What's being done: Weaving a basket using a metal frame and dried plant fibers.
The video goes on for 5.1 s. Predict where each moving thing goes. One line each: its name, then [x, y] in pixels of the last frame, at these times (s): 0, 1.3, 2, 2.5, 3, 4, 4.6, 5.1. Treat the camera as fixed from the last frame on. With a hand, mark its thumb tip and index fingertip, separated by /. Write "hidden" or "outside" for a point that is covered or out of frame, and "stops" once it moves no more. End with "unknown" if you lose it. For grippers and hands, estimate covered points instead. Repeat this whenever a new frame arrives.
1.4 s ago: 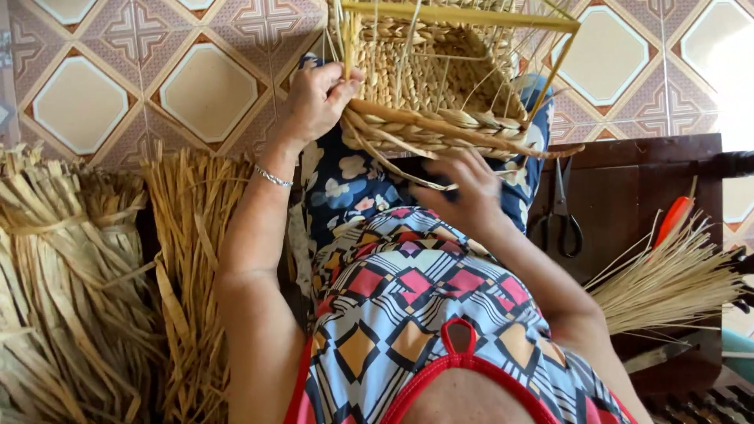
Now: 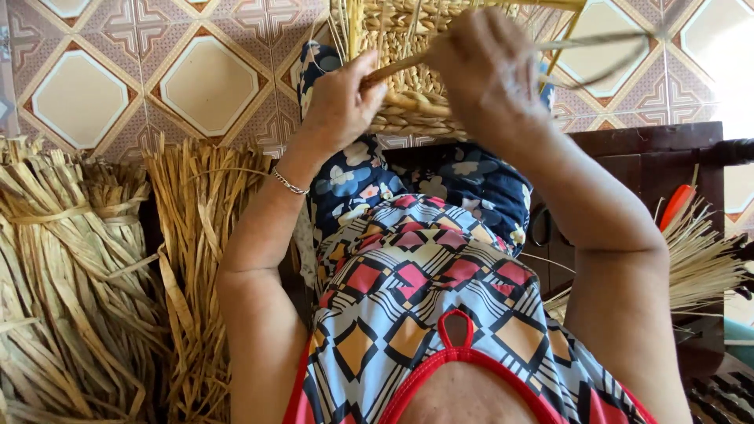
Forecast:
woven basket on yellow metal frame: [430, 61] [436, 60] [448, 59] [451, 64] [446, 62] [444, 62] [446, 67] [440, 59]
left hand: [382, 86]/[381, 56] [375, 60]/[385, 31] [410, 123]/[412, 87] [404, 92]/[407, 81] [425, 104]/[419, 72] [404, 67]/[410, 57] [431, 126]/[416, 114] [418, 90]/[421, 79]
right hand: [430, 56]/[451, 62] [408, 128]/[421, 98] [427, 79]/[431, 87] [453, 86]/[464, 93] [427, 90]/[452, 91] [431, 143]/[457, 122] [444, 99]/[473, 93] [430, 98]/[460, 85]

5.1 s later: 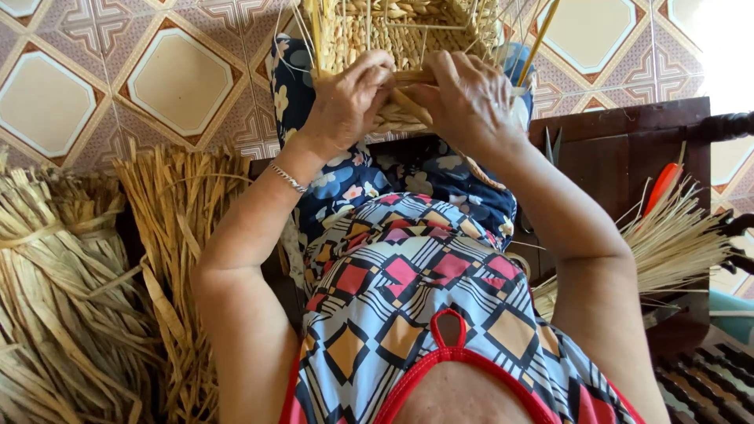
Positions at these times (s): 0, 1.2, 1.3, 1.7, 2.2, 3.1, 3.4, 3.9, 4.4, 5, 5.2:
woven basket on yellow metal frame: [412, 49] [402, 47] [396, 49] [393, 52] [393, 44] [417, 60] [410, 52] stops
long dried fiber strand: hidden hidden hidden [232, 173] [220, 174] [272, 120] [453, 83] [458, 155] [450, 182] [469, 140] [478, 151]
left hand: [393, 82]/[396, 70] [246, 129]/[238, 124] [210, 179]/[199, 182] [182, 218]/[183, 216] [188, 189]/[183, 195] [232, 113]/[240, 96] [281, 120]/[304, 131] [300, 53]/[336, 24] [384, 80]/[411, 60] [465, 153]/[459, 130] [468, 169]/[460, 135]
right hand: [406, 90]/[436, 75] [402, 109]/[385, 102] [403, 107]/[381, 102] [410, 115]/[384, 107] [407, 108]/[386, 101] [314, 152]/[310, 147] [469, 72]/[453, 78] [529, 147]/[513, 148] [578, 112]/[566, 132] [467, 157]/[472, 133] [529, 138]/[525, 123]

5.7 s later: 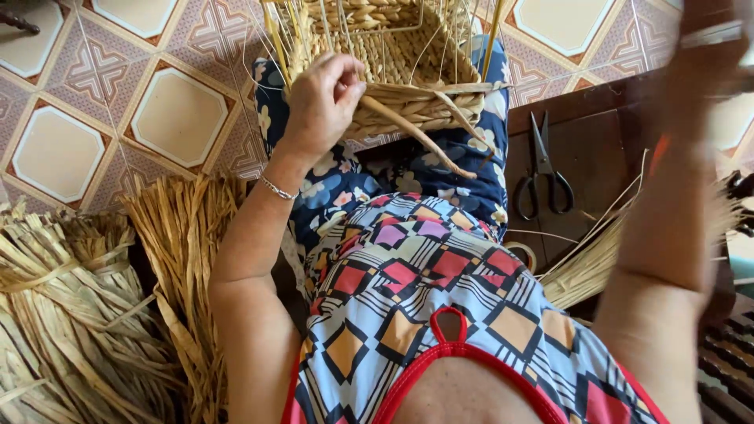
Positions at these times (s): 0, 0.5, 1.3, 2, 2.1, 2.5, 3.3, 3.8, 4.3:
long dried fiber strand: [454, 87] [500, 78] [503, 80] [528, 81] [530, 82] [524, 77] [529, 79] hidden hidden
left hand: [364, 82]/[360, 71] [364, 105]/[360, 102] [375, 69]/[381, 57] [383, 77]/[384, 58] [392, 81]/[387, 70] [388, 77]/[385, 93] [400, 72]/[388, 83] [402, 66]/[387, 83] [406, 49]/[396, 56]
right hand: [519, 55]/[517, 44] [378, 84]/[386, 74] [430, 115]/[436, 107] [400, 54]/[399, 56] [400, 55]/[396, 51] [416, 54]/[402, 42] [434, 85]/[441, 83] [462, 90]/[461, 87] [483, 114]/[498, 111]

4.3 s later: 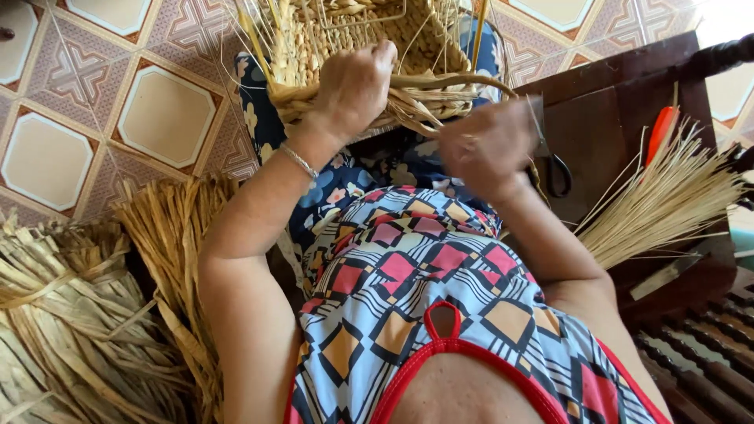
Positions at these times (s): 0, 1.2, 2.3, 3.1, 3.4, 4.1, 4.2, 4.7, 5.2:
left hand: [391, 50]/[381, 58] [404, 100]/[407, 91] [405, 94]/[406, 79] [412, 78]/[411, 40] [428, 74]/[421, 76] [411, 97]/[434, 84] [415, 114]/[435, 92] [430, 100]/[436, 77] [417, 114]/[412, 115]
right hand: [470, 114]/[484, 110] [434, 64]/[440, 63] [442, 78]/[445, 79] [458, 78]/[469, 85] [451, 129]/[445, 106] [448, 114]/[447, 87] [446, 108]/[443, 92] [455, 82]/[456, 83] [437, 90]/[456, 84]

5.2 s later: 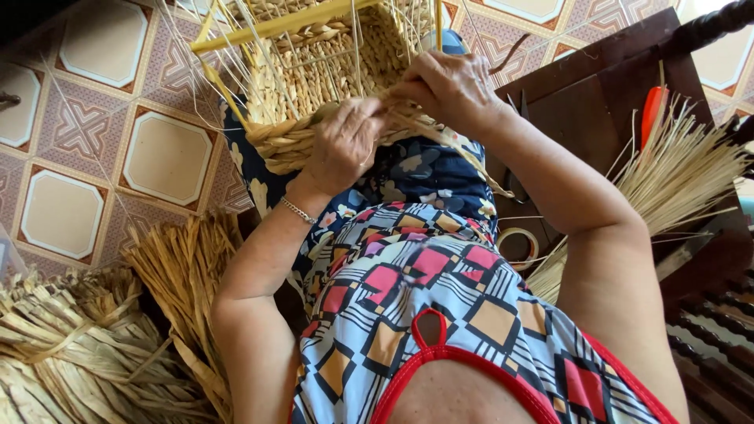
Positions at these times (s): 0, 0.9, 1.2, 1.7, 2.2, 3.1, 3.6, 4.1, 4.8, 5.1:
woven basket on yellow metal frame: [328, 71] [321, 72] [321, 72] [323, 72] [319, 74] [316, 70] [312, 74] stops
left hand: [379, 116]/[374, 118] [388, 77]/[376, 52] [394, 79]/[367, 62] [392, 94]/[409, 75] [403, 85]/[402, 74] [403, 70]/[388, 25] [421, 101]/[417, 76] [412, 67]/[397, 61] [410, 69]/[410, 72] [431, 73]/[416, 87]
right hand: [394, 89]/[413, 80] [435, 92]/[453, 87] [425, 125]/[431, 102] [457, 83]/[463, 75] [448, 68]/[455, 54] [438, 112]/[447, 96] [447, 83]/[446, 80] [429, 72]/[423, 63] [440, 59]/[434, 60] [472, 59]/[457, 59]

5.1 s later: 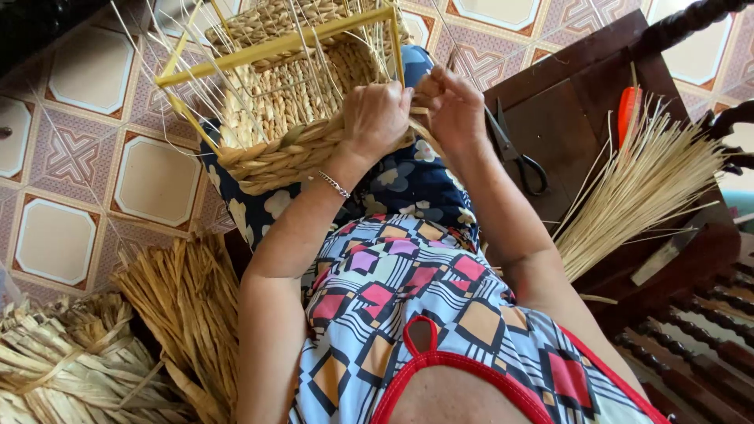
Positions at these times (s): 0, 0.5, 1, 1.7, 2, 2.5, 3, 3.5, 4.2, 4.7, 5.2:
woven basket on yellow metal frame: [295, 92] [246, 93] [246, 67] [298, 85] [302, 92] [288, 98] [266, 108] [262, 121] [245, 133] [256, 115] [249, 114]
dried fiber strand: hidden hidden hidden hidden hidden hidden hidden [173, 287] [202, 142] [247, 148] [223, 155]
left hand: [412, 87]/[398, 101] [310, 76]/[311, 100] [127, 105]/[143, 132] [187, 142]/[191, 158] [200, 153]/[199, 166] [208, 149]/[207, 168] [196, 149]/[194, 155] [179, 283]/[175, 276] [167, 186]/[169, 181] [214, 163]/[213, 146] [211, 167]/[208, 147]
right hand: [450, 73]/[436, 74] [473, 32]/[454, 30] outside/[379, 7] [410, 33]/outside [415, 51]/[436, 13] [227, 168]/[217, 162] [222, 166]/[230, 169] [217, 182]/[218, 178] [234, 37]/[233, 64] [300, 47]/[298, 52] [210, 154]/[215, 154]

